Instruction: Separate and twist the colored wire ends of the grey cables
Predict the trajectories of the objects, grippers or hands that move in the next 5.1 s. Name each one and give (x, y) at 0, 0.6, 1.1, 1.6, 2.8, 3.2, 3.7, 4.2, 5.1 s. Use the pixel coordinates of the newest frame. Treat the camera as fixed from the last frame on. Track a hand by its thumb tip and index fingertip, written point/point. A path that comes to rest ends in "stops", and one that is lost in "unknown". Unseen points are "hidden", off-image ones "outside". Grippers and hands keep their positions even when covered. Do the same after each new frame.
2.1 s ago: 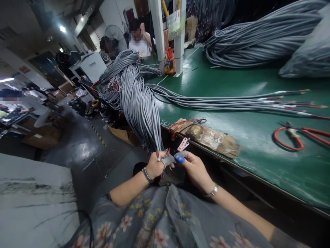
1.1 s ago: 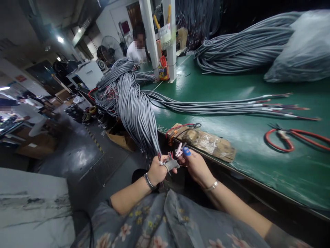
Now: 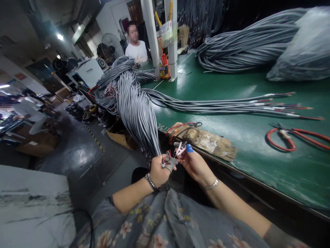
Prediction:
grey cable with colored wire ends: (170, 159) (169, 160) (169, 158) (169, 158) (162, 170) (175, 168) (169, 170) (170, 172) (171, 169)
left hand: (176, 159)/(174, 166) (173, 161)/(172, 169) (171, 157)/(170, 161) (172, 157)/(170, 162) (164, 169)/(171, 154) (176, 170)/(187, 159) (168, 170)/(174, 161) (178, 176)/(180, 170) (178, 175)/(172, 176)
right hand: (185, 145)/(176, 148) (190, 142)/(177, 149) (184, 145)/(179, 151) (188, 143)/(178, 147) (191, 170)/(189, 169) (176, 177)/(171, 167) (181, 174)/(179, 171) (175, 177)/(176, 172) (173, 169)/(175, 168)

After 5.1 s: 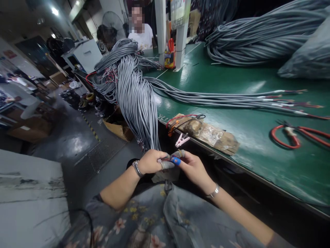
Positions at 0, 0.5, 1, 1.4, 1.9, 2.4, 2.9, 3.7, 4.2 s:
grey cable with colored wire ends: (168, 159) (166, 155) (166, 157) (166, 157) (165, 155) (163, 155) (165, 152) (168, 154) (168, 151)
left hand: (174, 166)/(168, 166) (174, 154)/(170, 160) (173, 160)/(168, 165) (173, 158)/(169, 163) (175, 159)/(168, 163) (176, 160)/(167, 165) (174, 154)/(167, 162) (173, 153)/(166, 159) (178, 151)/(170, 156)
right hand: (170, 159)/(172, 159) (174, 153)/(176, 156) (168, 154)/(171, 155) (172, 152)/(173, 156) (170, 153)/(171, 156) (169, 153)/(170, 156) (171, 151)/(171, 155) (190, 140)/(176, 146) (185, 133)/(175, 138)

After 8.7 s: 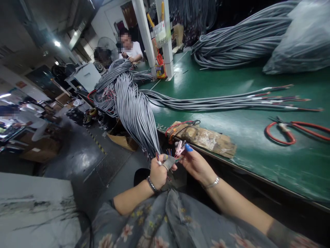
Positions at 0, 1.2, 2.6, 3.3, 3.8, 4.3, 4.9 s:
grey cable with colored wire ends: (170, 160) (169, 163) (170, 165) (170, 164) (168, 167) (164, 164) (166, 164)
left hand: (175, 157)/(175, 166) (176, 161)/(174, 169) (177, 164)/(174, 172) (177, 162)/(174, 168) (177, 166)/(174, 171) (170, 162)/(168, 167) (174, 162)/(170, 167)
right hand: (185, 144)/(179, 148) (189, 143)/(179, 148) (179, 159)/(177, 162) (184, 166)/(183, 165) (174, 165)/(176, 166) (171, 160)/(174, 165) (170, 159)/(172, 161)

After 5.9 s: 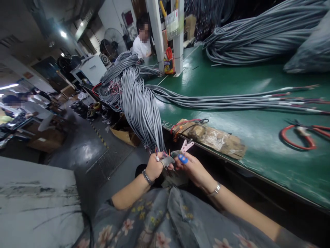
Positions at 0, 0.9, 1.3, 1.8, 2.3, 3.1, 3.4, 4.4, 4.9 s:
left hand: (176, 157)/(171, 161) (176, 157)/(171, 161) (178, 162)/(171, 167) (176, 159)/(171, 163) (183, 158)/(178, 161) (180, 157)/(176, 161) (182, 154)/(178, 159) (179, 154)/(174, 158) (181, 152)/(176, 157)
right hand: (178, 155)/(175, 158) (178, 154)/(176, 158) (172, 157)/(174, 159) (183, 153)/(180, 158) (191, 141)/(181, 147) (191, 141)/(182, 143) (188, 141)/(184, 146) (190, 140)/(182, 142) (188, 140)/(182, 143)

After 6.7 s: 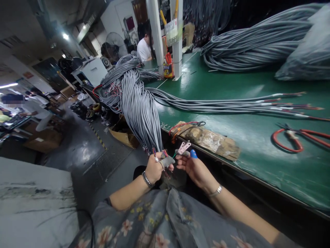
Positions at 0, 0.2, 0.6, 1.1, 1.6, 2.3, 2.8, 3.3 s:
left hand: (175, 158)/(171, 162) (179, 157)/(176, 161) (180, 156)/(176, 161) (178, 156)/(175, 161) (180, 158)/(175, 163) (182, 166)/(175, 170) (179, 162)/(171, 166) (178, 158)/(174, 163)
right hand: (190, 151)/(178, 154) (189, 144)/(179, 148) (188, 144)/(183, 150) (190, 142)/(179, 147) (191, 142)/(180, 145) (177, 161)/(175, 162) (176, 160)/(179, 163) (188, 146)/(179, 151)

